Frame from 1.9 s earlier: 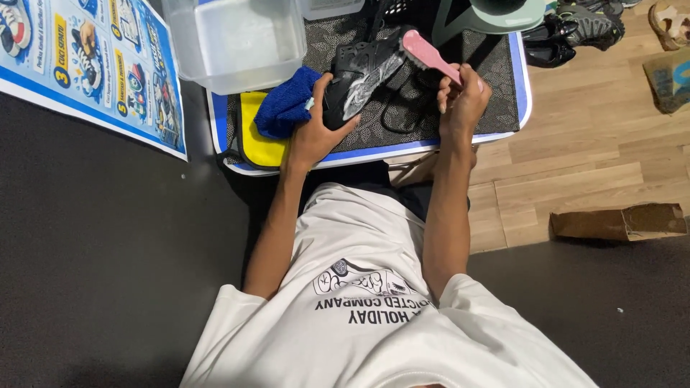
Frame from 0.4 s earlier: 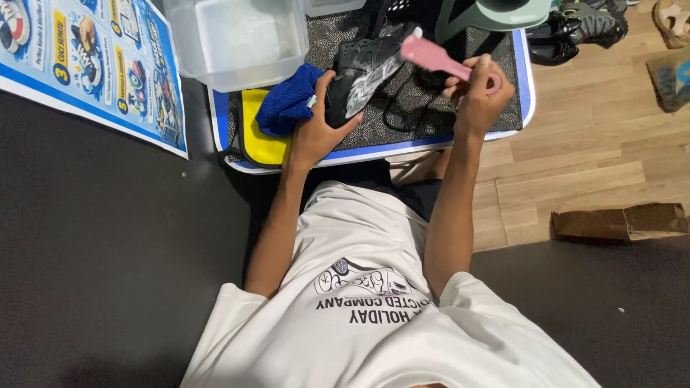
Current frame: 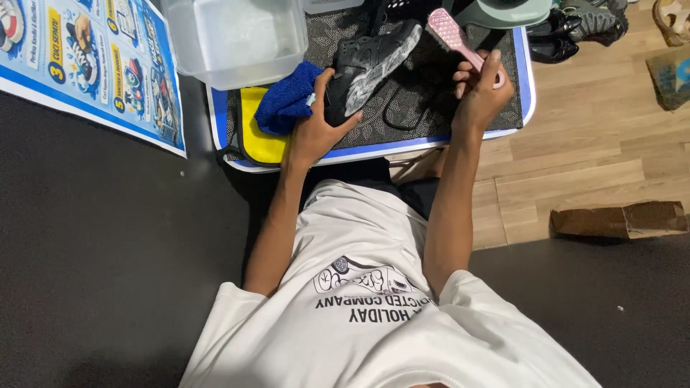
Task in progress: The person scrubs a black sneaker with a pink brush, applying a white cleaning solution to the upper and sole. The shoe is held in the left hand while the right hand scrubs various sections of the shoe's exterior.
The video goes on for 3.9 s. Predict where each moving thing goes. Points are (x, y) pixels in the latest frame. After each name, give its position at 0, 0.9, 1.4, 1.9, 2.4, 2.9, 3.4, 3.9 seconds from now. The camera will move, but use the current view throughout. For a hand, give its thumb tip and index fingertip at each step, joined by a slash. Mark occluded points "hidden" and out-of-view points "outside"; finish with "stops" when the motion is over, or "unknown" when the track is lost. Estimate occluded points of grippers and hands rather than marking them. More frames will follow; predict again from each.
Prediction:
pink scrub brush: (465, 48) (445, 58) (397, 88) (433, 60) (452, 42) (397, 80) (399, 83) (436, 47)
right hand: (496, 52)/(477, 52) (476, 52)/(455, 61) (420, 68)/(407, 82) (468, 48)/(446, 60) (477, 52)/(462, 52) (420, 70)/(406, 80) (420, 76)/(413, 86) (463, 54)/(449, 62)

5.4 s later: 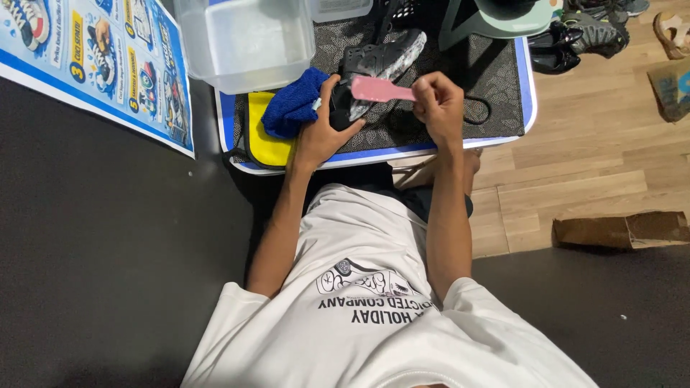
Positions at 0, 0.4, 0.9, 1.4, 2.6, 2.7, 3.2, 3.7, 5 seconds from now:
pink scrub brush: (395, 92) (412, 65) (390, 89) (410, 64) (406, 67) (386, 100) (431, 48) (433, 45) (430, 56)
right hand: (424, 78)/(421, 84) (438, 72)/(430, 77) (412, 89)/(418, 82) (428, 74)/(429, 74) (419, 80)/(423, 77) (407, 93)/(409, 89) (451, 66)/(448, 64) (453, 64)/(444, 59) (450, 68)/(440, 68)

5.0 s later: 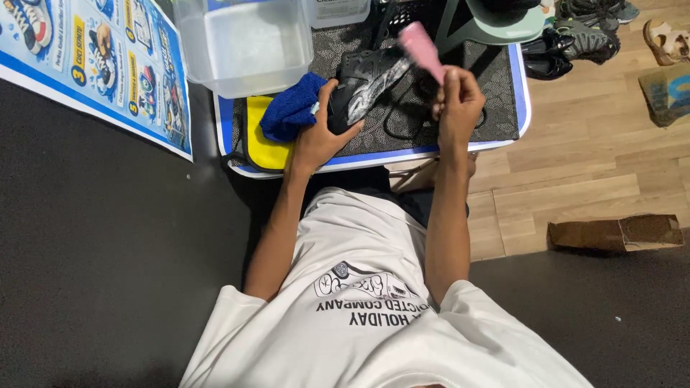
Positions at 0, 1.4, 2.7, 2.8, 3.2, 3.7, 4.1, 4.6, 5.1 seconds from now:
pink scrub brush: (429, 59) (430, 72) (386, 122) (397, 95) (390, 122) (402, 114) (420, 77) (439, 65) (448, 57)
right hand: (448, 72)/(439, 71) (453, 74)/(443, 79) (407, 101)/(403, 104) (416, 92)/(409, 95) (411, 98)/(408, 102) (422, 94)/(419, 97) (442, 78)/(435, 83) (462, 73)/(452, 79) (470, 72)/(463, 74)

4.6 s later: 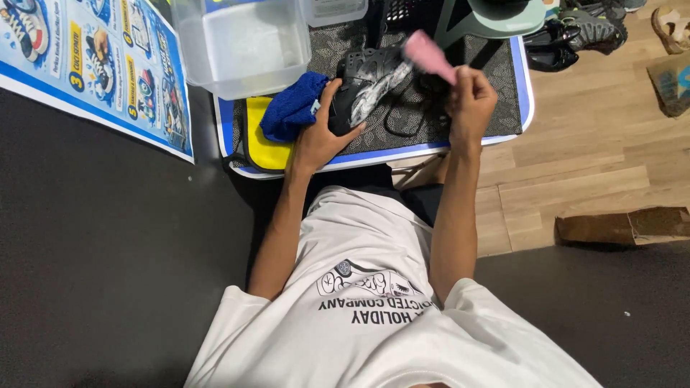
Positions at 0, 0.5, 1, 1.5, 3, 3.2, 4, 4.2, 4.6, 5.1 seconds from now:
pink scrub brush: (438, 63) (447, 54) (445, 52) (428, 80) (421, 81) (414, 79) (396, 100) (406, 88) (398, 112) (424, 91)
right hand: (461, 70)/(451, 76) (469, 69)/(462, 70) (469, 71)/(462, 69) (452, 76)/(444, 80) (437, 90)/(431, 93) (432, 90)/(424, 95) (417, 103)/(412, 112) (421, 99)/(416, 110) (419, 108)/(419, 120) (443, 87)/(437, 100)

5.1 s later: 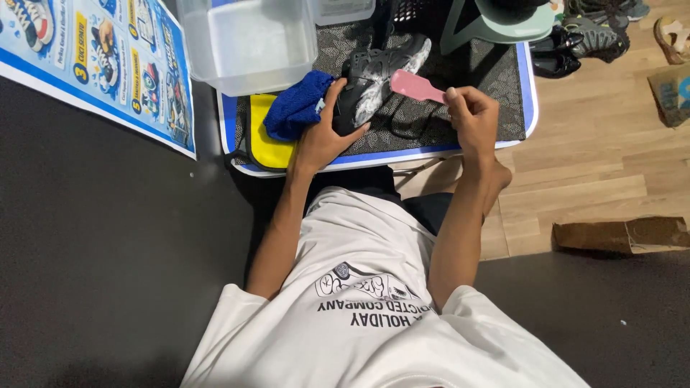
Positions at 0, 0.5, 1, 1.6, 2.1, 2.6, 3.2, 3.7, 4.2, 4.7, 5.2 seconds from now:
pink scrub brush: (429, 92) (439, 69) (445, 61) (437, 78) (441, 71) (437, 81) (445, 64) (431, 78) (423, 89) (409, 98) (407, 91)
right hand: (449, 88)/(443, 101) (462, 78)/(450, 97) (466, 76)/(454, 88) (461, 80)/(452, 81) (465, 78)/(457, 82) (461, 81)/(453, 84) (464, 78)/(455, 82) (457, 79)/(446, 78) (444, 90)/(438, 89) (429, 96)/(423, 98) (423, 88)/(417, 92)

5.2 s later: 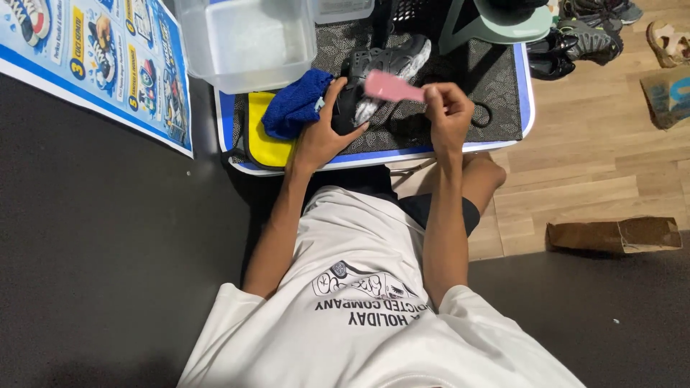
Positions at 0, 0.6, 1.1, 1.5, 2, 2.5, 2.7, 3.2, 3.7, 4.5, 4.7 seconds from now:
pink scrub brush: (406, 92) (389, 110) (407, 103) (423, 94) (398, 104) (400, 105) (425, 85) (441, 73) (407, 103) (441, 73) (454, 56)
right hand: (423, 89)/(417, 94) (411, 100)/(411, 101) (425, 93)/(428, 91) (455, 83)/(448, 82) (433, 91)/(422, 102) (434, 89)/(428, 110) (456, 81)/(438, 98) (480, 79)/(453, 96) (442, 86)/(430, 110) (482, 79)/(456, 100) (482, 75)/(455, 90)

